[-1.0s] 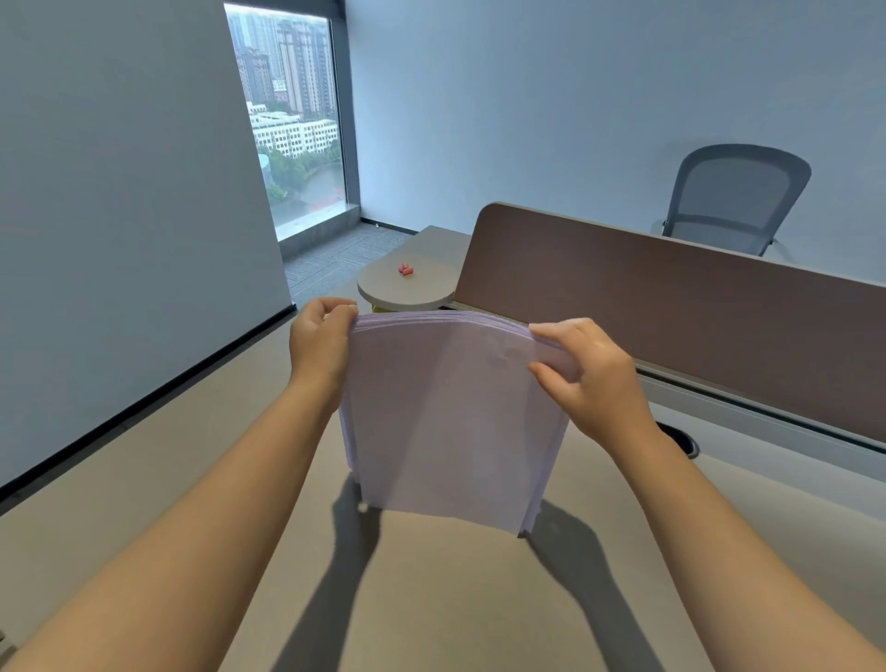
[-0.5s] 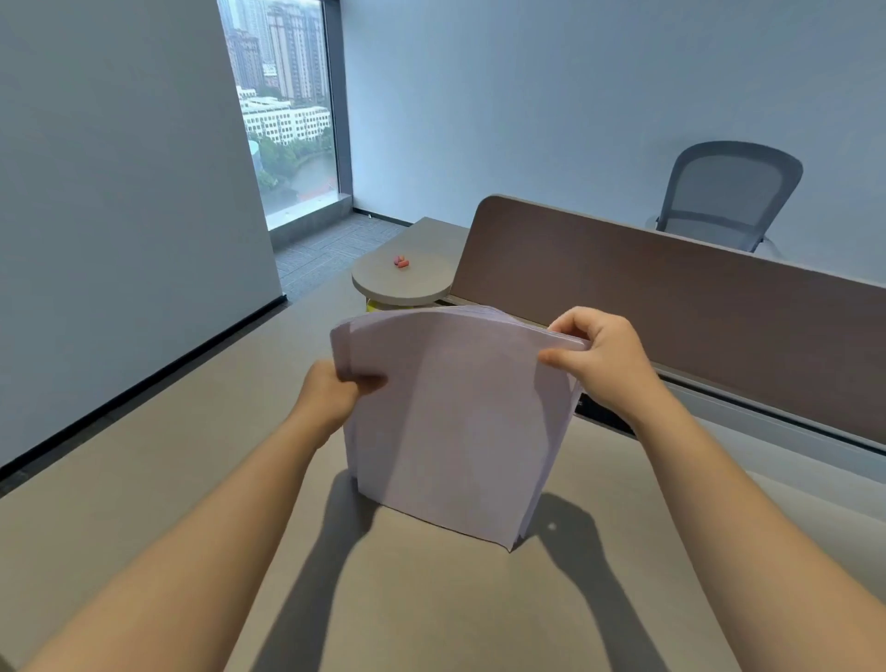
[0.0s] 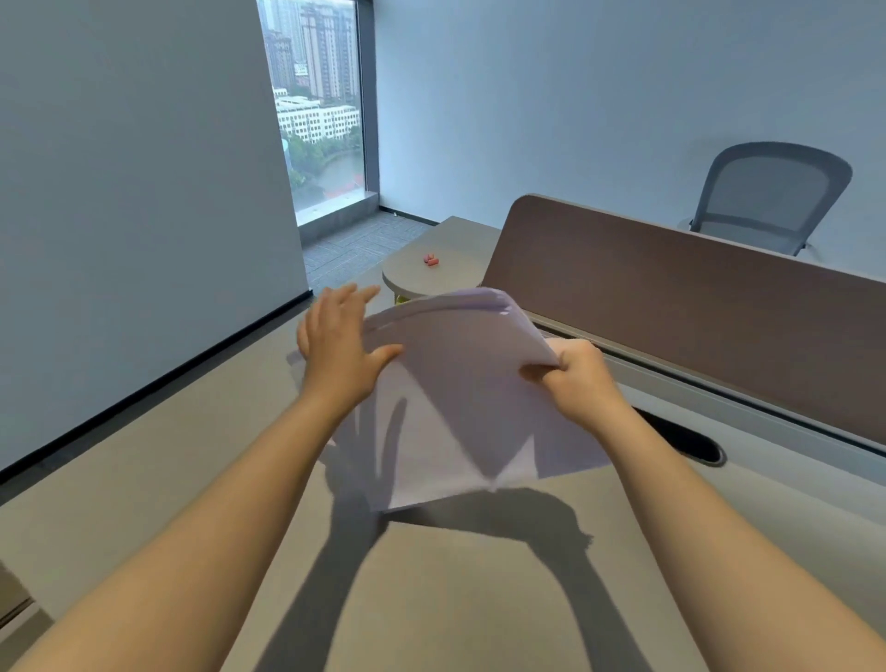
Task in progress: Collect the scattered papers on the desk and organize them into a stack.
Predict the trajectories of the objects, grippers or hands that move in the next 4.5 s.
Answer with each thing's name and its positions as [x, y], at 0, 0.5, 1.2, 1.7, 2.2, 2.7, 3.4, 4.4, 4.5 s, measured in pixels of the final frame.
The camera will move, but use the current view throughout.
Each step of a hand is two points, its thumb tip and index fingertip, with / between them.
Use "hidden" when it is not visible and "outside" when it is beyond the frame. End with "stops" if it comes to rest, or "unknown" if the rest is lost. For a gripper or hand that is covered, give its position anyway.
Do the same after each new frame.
stack of white papers: [450, 402] [427, 344] [410, 414] [418, 397] [415, 403] [406, 397] [419, 405] [375, 359] [371, 412]
left hand: [397, 338]/[374, 287] [330, 348]/[318, 326] [310, 384]/[315, 378] [339, 426]/[325, 397] [322, 411]/[318, 380] [317, 369]/[314, 358] [329, 336]/[305, 329] [296, 390]/[298, 368] [308, 442]/[301, 410]
right hand: [528, 372]/[537, 386] [516, 373]/[518, 359] [508, 384]/[497, 395] [481, 426]/[487, 419] [504, 378]/[539, 329] [505, 378]/[504, 343] [496, 405]/[499, 396] [439, 380]/[439, 360] [433, 428]/[427, 403]

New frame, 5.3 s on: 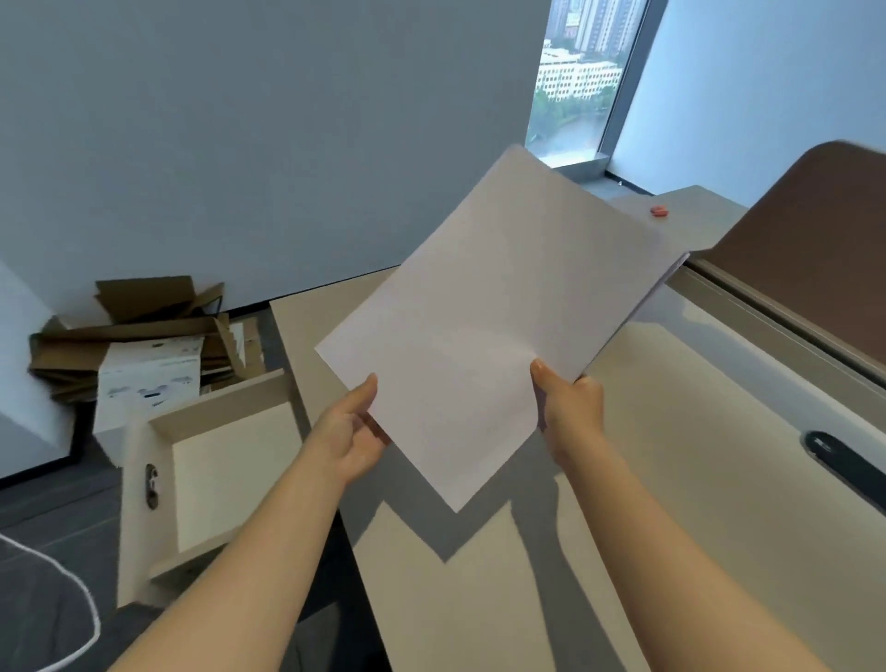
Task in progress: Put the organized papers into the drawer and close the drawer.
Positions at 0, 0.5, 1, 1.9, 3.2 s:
stack of white papers: [491, 316] [255, 375] [124, 450] [265, 453] [295, 447]
light wooden drawer: [221, 474] [221, 474] [221, 474] [221, 474] [243, 432]
left hand: [383, 379]/[397, 378] [148, 416]/[145, 396] [38, 474]/[33, 465] [228, 451]/[226, 452] [234, 470]/[247, 464]
right hand: [531, 364]/[523, 362] [393, 368]/[397, 347] [339, 382]/[349, 373] [335, 382]/[345, 364] [332, 389]/[337, 364]

